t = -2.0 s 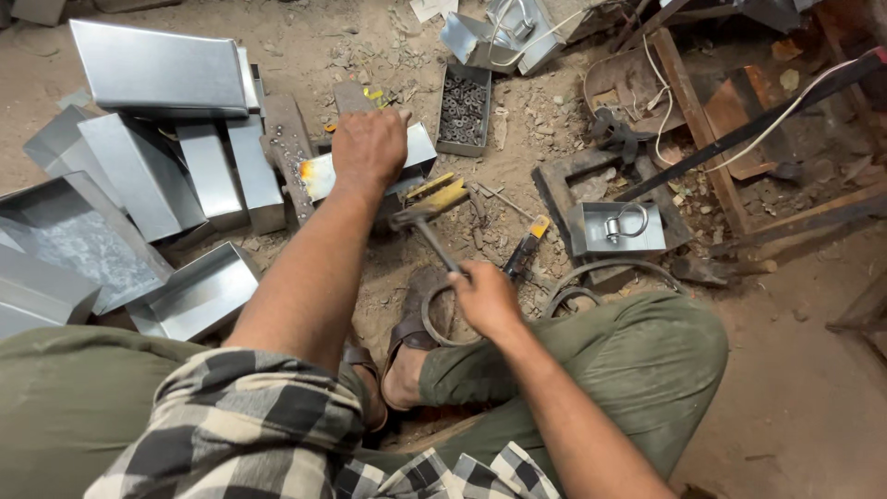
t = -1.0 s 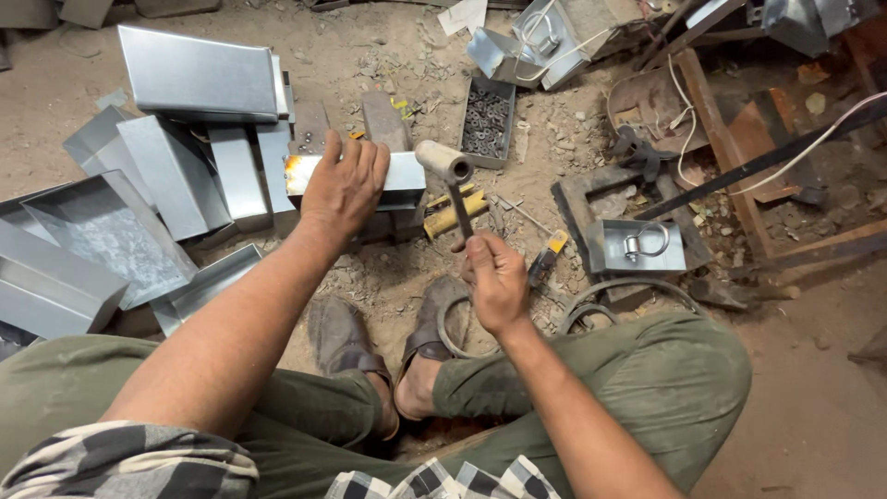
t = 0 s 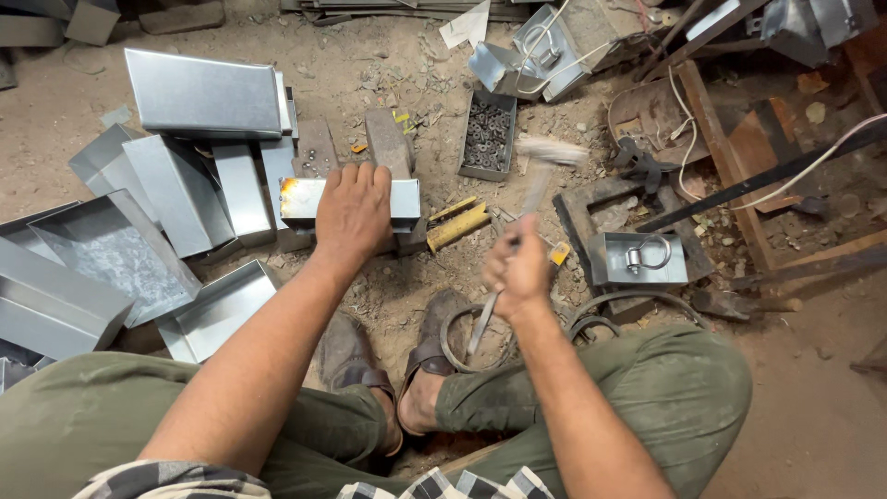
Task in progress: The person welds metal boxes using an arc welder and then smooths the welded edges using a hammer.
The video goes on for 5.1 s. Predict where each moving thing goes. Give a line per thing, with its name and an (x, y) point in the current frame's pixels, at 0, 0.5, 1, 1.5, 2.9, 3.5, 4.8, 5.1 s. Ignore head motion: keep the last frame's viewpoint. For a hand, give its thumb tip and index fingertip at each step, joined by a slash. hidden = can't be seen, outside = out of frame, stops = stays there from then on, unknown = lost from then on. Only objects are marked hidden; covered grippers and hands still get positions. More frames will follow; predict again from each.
small metal hammer: (529, 205) (547, 202) (483, 198) (426, 232) (410, 340) (403, 353) stops
yellow and black electrode holder: (556, 259) (556, 259) (556, 259) (556, 259) (556, 259) (547, 283) (520, 278) (498, 254)
left hand: (376, 198)/(377, 187) (377, 191)/(376, 186) (371, 192)/(367, 187) (366, 194)/(362, 169) (369, 230)/(369, 166) (347, 260)/(367, 195) (341, 273)/(373, 204) (341, 269)/(372, 207)
right hand: (518, 215)/(499, 239) (532, 215)/(506, 237) (486, 222)/(475, 249) (439, 253)/(444, 277) (406, 349)/(412, 342) (542, 265)/(552, 281) (509, 295)/(533, 273) (487, 302)/(511, 272)

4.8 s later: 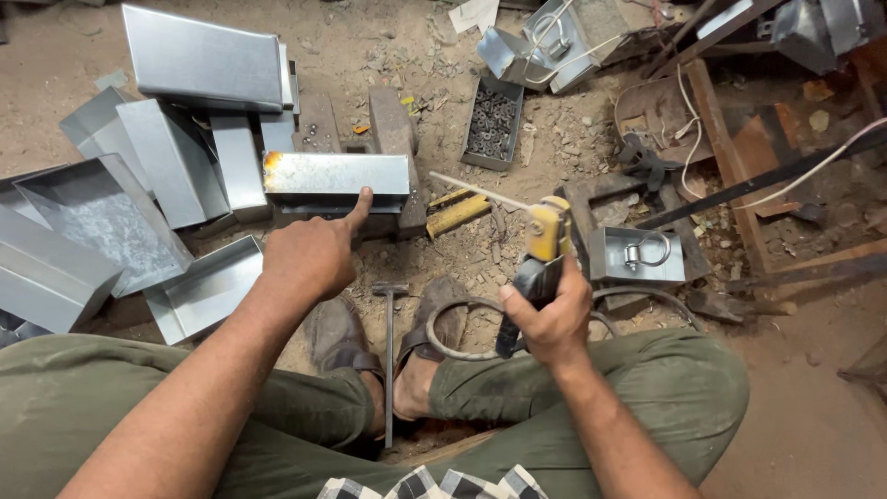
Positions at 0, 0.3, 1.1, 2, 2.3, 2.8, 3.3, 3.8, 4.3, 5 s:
yellow and black electrode holder: (538, 270) (516, 261) (523, 255) (517, 255) (517, 254) (534, 250) (522, 244) (520, 248) (519, 245) (524, 232)
left hand: (332, 257)/(369, 188) (333, 253)/(367, 191) (333, 257)/(370, 190) (335, 252)/(369, 184) (332, 252)/(365, 189) (338, 254)/(366, 188) (362, 251)/(380, 195) (481, 368)/(471, 300) (473, 365)/(467, 296) (487, 364)/(467, 283)
right hand: (505, 288)/(530, 267) (482, 294)/(508, 264) (497, 280)/(510, 274) (479, 290)/(504, 262) (478, 291)/(502, 259) (499, 281)/(524, 257) (482, 274)/(505, 251) (481, 275)/(503, 253) (482, 273)/(505, 251) (482, 262)/(506, 248)

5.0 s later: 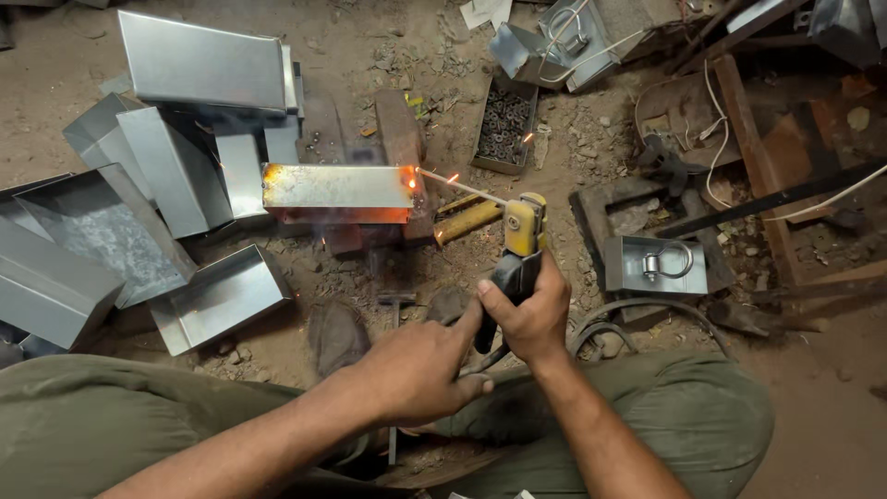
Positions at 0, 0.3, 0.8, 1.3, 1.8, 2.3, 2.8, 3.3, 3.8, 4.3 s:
left hand: (484, 389)/(468, 303) (484, 390)/(466, 299) (482, 391)/(464, 301) (484, 388)/(468, 302) (479, 389)/(465, 297) (482, 390)/(467, 303) (483, 392)/(469, 303) (485, 391)/(475, 295) (485, 402)/(465, 344) (487, 403)/(468, 343)
right hand: (483, 281)/(509, 267) (481, 280)/(510, 264) (479, 282)/(505, 262) (479, 281)/(506, 261) (480, 281)/(508, 261) (480, 281)/(510, 264) (481, 285)/(507, 267) (499, 286)/(524, 266) (486, 302)/(513, 277) (487, 301)/(514, 278)

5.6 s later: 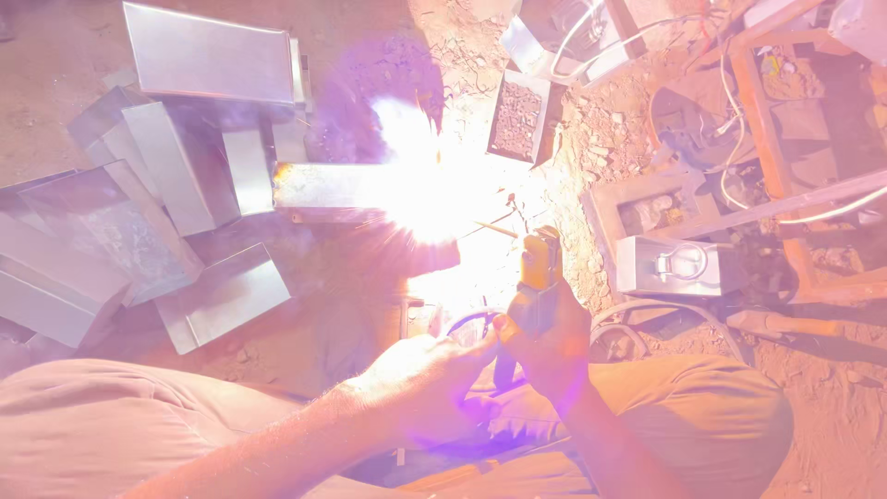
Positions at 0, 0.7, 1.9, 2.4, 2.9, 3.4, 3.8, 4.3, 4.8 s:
sheet metal box with scorched corners: (346, 191) (346, 191) (346, 191) (346, 191) (365, 211) (373, 199) (207, 122) outside outside
yellow and black electrode holder: (534, 287) (585, 279) (553, 273) (549, 292) stops
left hand: (488, 414)/(490, 334) (486, 422)/(491, 337) outside outside (377, 253)/(352, 234) (351, 155)/(350, 166) (140, 112)/(115, 102) outside outside
right hand: (502, 316)/(523, 272) (572, 267)/(581, 263) (575, 243)/(594, 265) (594, 195)/(633, 203) (593, 284)/(566, 225) (545, 313)/(520, 245) (543, 311)/(517, 246) (540, 257)/(523, 212) (548, 237)/(532, 197)

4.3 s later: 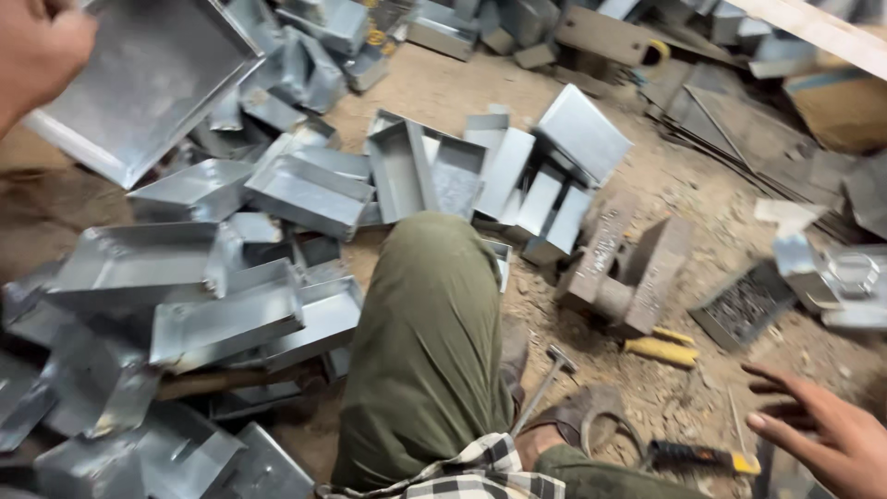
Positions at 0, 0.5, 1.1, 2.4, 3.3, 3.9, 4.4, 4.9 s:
sheet metal box with scorched corners: (139, 83) (11, 267) (13, 338) hidden hidden hidden hidden hidden
left hand: (201, 202)/(192, 204) (202, 287)/(194, 289) (217, 278)/(206, 279) (466, 198)/(450, 181) (567, 319)/(575, 296) (269, 216)/(218, 138) (317, 434)/(323, 367) (315, 317)/(275, 254)
right hand: (749, 414)/(753, 371) (751, 414)/(754, 373) (750, 431)/(757, 393) (747, 493)/(755, 447) (631, 449)/(629, 408) (650, 445)/(654, 398) (661, 449)/(665, 401) (658, 455)/(662, 409)

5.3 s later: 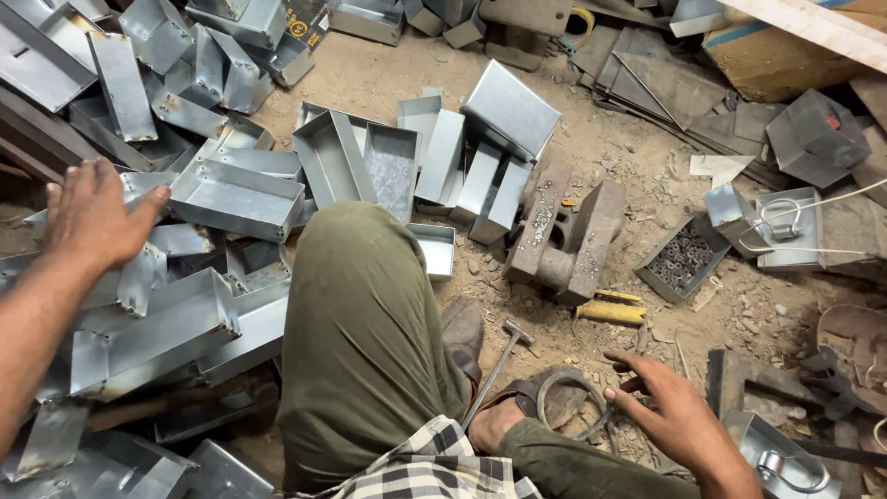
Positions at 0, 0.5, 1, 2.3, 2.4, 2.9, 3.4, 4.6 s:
large galvanized metal box: (511, 109) (511, 109) (511, 109) (492, 110) (491, 109) (503, 122) (554, 181) (523, 147)
smaller galvanized metal box: hidden hidden hidden hidden hidden hidden (625, 186) (688, 313)
left hand: (165, 186)/(97, 152) (261, 389)/(221, 338) (253, 454)/(243, 400) (497, 123)/(531, 83) (498, 119)/(531, 85) (491, 147)/(545, 100) (567, 203)/(553, 161) (518, 131)/(544, 154)
right hand: (610, 394)/(610, 348) (609, 397)/(608, 353) (605, 398)/(607, 353) (684, 384)/(694, 381) (684, 382)/(694, 376) (676, 376)/(692, 370) (602, 321)/(644, 273) (733, 348)/(677, 300)

